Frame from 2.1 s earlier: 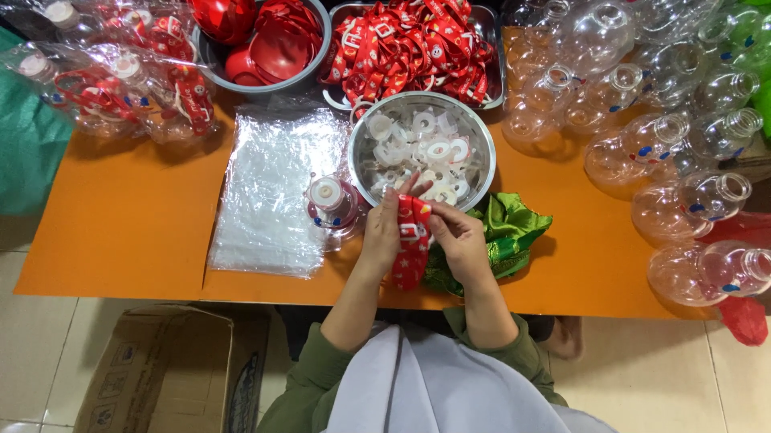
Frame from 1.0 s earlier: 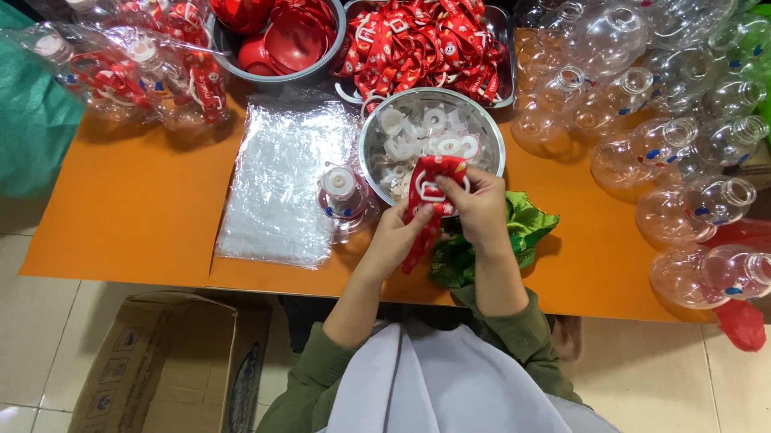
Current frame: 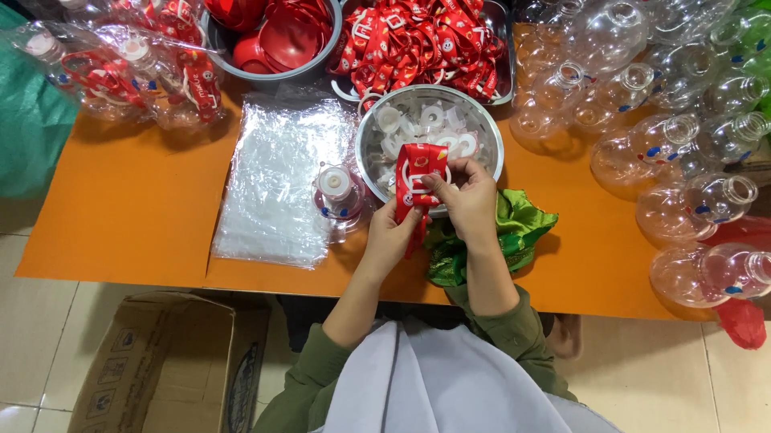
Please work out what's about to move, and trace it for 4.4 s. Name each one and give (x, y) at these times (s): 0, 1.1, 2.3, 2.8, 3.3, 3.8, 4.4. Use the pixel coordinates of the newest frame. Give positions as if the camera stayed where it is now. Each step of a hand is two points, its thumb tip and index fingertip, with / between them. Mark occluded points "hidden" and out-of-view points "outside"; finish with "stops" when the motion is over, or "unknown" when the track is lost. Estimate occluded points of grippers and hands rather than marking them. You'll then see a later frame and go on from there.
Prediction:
red patterned lanyard strap: (419, 186) (422, 192) (428, 195) (417, 218) (406, 206) (403, 187) (406, 197)
left hand: (429, 205)/(429, 212) (430, 216)/(432, 211) (430, 206)/(439, 222) (395, 201)/(410, 198) (402, 190)/(408, 184) (389, 178)/(392, 164) (395, 182)/(398, 173)
right hand: (422, 173)/(441, 166) (422, 189)/(439, 173) (424, 195)/(440, 167) (410, 195)/(420, 184) (417, 208)/(420, 174) (441, 198)/(432, 193) (437, 204)/(437, 201)

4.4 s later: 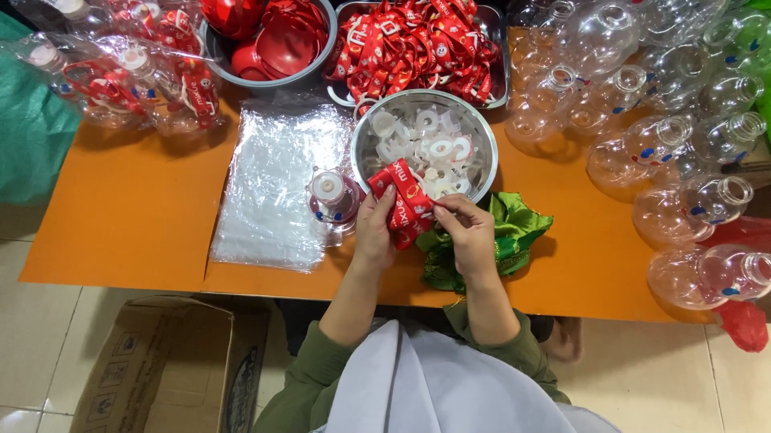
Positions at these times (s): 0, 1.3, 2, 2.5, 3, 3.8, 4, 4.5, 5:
red patterned lanyard strap: (404, 201) (411, 199) (413, 196) (405, 206) (415, 241) (391, 247) (392, 246) (392, 238) (399, 242)
left hand: (392, 186)/(396, 178) (391, 191)/(393, 183) (393, 184)/(394, 174) (393, 186)/(399, 171) (415, 233)/(402, 185) (390, 251)/(380, 234) (390, 257)/(379, 238) (381, 248)/(376, 242) (279, 226)/(271, 220)
right hand: (435, 208)/(435, 205) (458, 202)/(463, 187) (449, 219)/(454, 207) (427, 246)/(420, 239) (413, 239)/(416, 227) (397, 240)/(392, 234) (404, 238)/(402, 230) (407, 239)/(409, 221) (317, 253)/(313, 247)

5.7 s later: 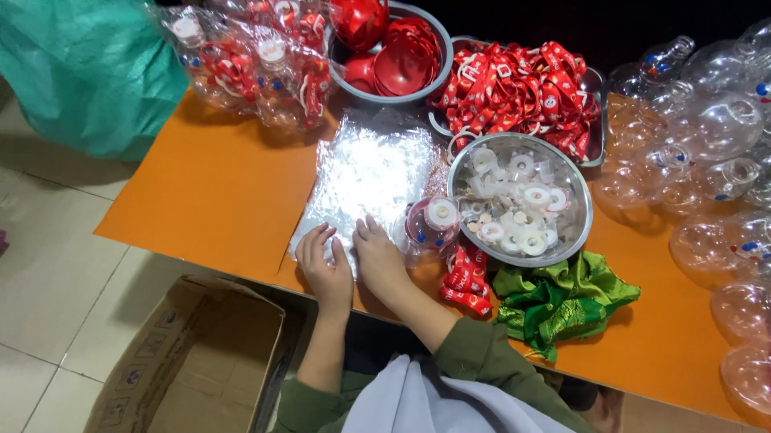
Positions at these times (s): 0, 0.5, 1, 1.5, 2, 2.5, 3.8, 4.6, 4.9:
clear plastic bag: (361, 192) (310, 201) (285, 209) (444, 300) (480, 305) (498, 300) (501, 348) (497, 346) (500, 338)
left hand: (336, 238)/(336, 229) (335, 247)/(293, 228) (249, 281)/(237, 253) (363, 277)/(376, 247) (413, 304)/(423, 249) (482, 243)/(477, 236) (512, 292)/(510, 260) (509, 289)/(509, 266) (503, 289)/(501, 270)
right hand: (356, 248)/(354, 232) (336, 265)/(324, 243) (400, 270)/(390, 257) (527, 277)/(537, 249) (571, 271)/(574, 260) (559, 285)/(556, 273) (513, 279)/(504, 280) (515, 287)/(501, 288) (527, 276)/(518, 280)

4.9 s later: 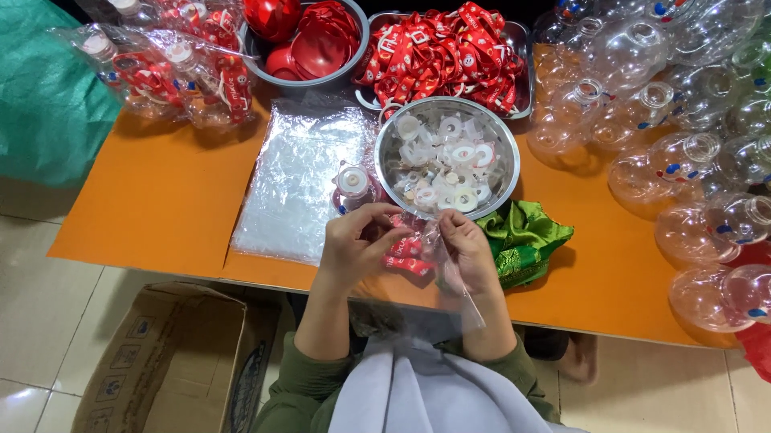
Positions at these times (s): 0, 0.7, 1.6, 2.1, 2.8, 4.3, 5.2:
clear plastic bag: (416, 279) (433, 245) (365, 215) (401, 226) (370, 217) (313, 193) (279, 190)
left hand: (407, 230)/(400, 211) (373, 245)/(363, 223) (254, 196)/(259, 195) (287, 207)/(311, 192) (276, 213)/(282, 212) (360, 252)/(324, 216) (292, 243)/(292, 213)
right hand: (440, 218)/(435, 224) (492, 207)/(488, 208) (483, 210)/(475, 201) (494, 204)/(482, 206) (482, 208)/(468, 206) (339, 220)/(352, 185) (317, 229)/(296, 225)

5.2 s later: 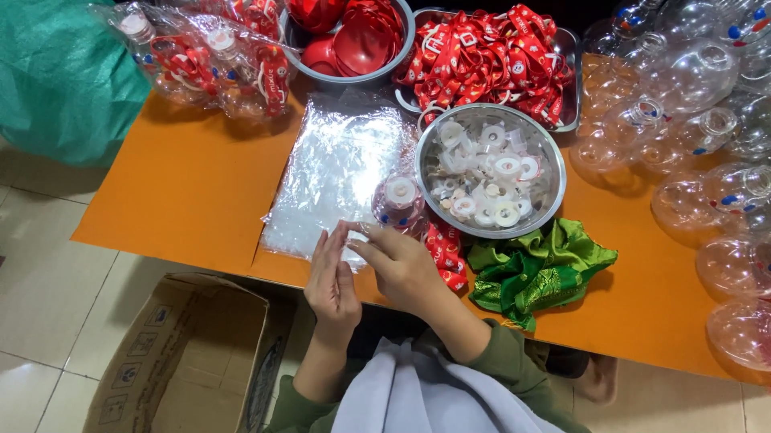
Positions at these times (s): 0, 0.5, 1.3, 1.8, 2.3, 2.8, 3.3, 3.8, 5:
clear snowman bottle with white cap and red insert: (399, 204) (399, 204) (399, 218) (407, 216) (465, 207) (442, 209) (432, 217) (443, 211) (387, 214)
clear plastic bag: (331, 204) (318, 206) (316, 206) (317, 207) (334, 216) (349, 212) (337, 205) (327, 178) (320, 176)
left hand: (343, 262)/(343, 230) (313, 254)/(304, 224) (303, 236)/(286, 210) (312, 230)/(294, 203) (335, 225)/(319, 196) (379, 237)/(368, 204) (379, 238)/(370, 200) (455, 260)/(453, 237) (349, 227)/(359, 194)
right hand: (367, 247)/(346, 242) (369, 279)/(364, 259) (393, 252)/(398, 187) (394, 249)/(403, 185) (475, 229)/(516, 174) (503, 227)/(472, 201) (444, 251)/(489, 199) (456, 240)/(497, 198) (421, 254)/(464, 204)

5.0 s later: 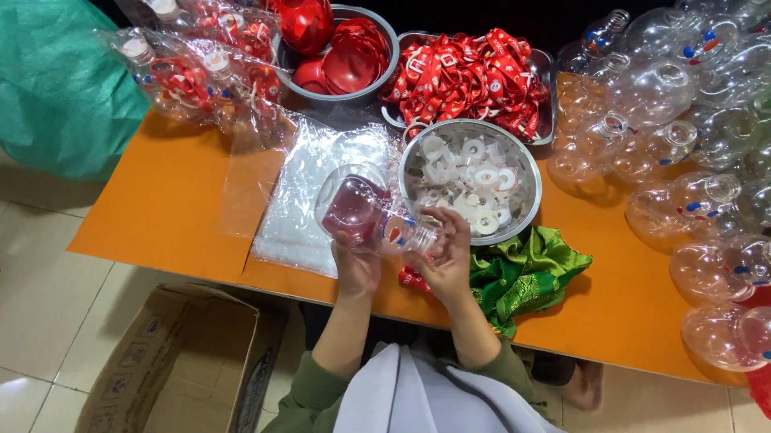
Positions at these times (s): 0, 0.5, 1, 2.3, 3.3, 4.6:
red patterned lanyard strap: (413, 277) (413, 277) (413, 277) (413, 277) (413, 277) (423, 257)
clear snowman bottle with white cap and red insert: (373, 218) (381, 208) (384, 206) (381, 208) (344, 204) (346, 198)
clear plastic bag: (307, 180) (347, 190) (375, 203) (381, 210) (350, 207) (351, 194)
left hand: (334, 228)/(346, 198) (399, 235)/(390, 223) (420, 261)/(410, 234) (378, 233)/(397, 233) (373, 222)/(392, 230) (414, 255)/(398, 239)
right hand: (403, 253)/(443, 205) (400, 244)/(432, 219) (408, 241)/(435, 216) (394, 226)/(407, 191) (358, 202)/(332, 174) (447, 246)/(443, 236)

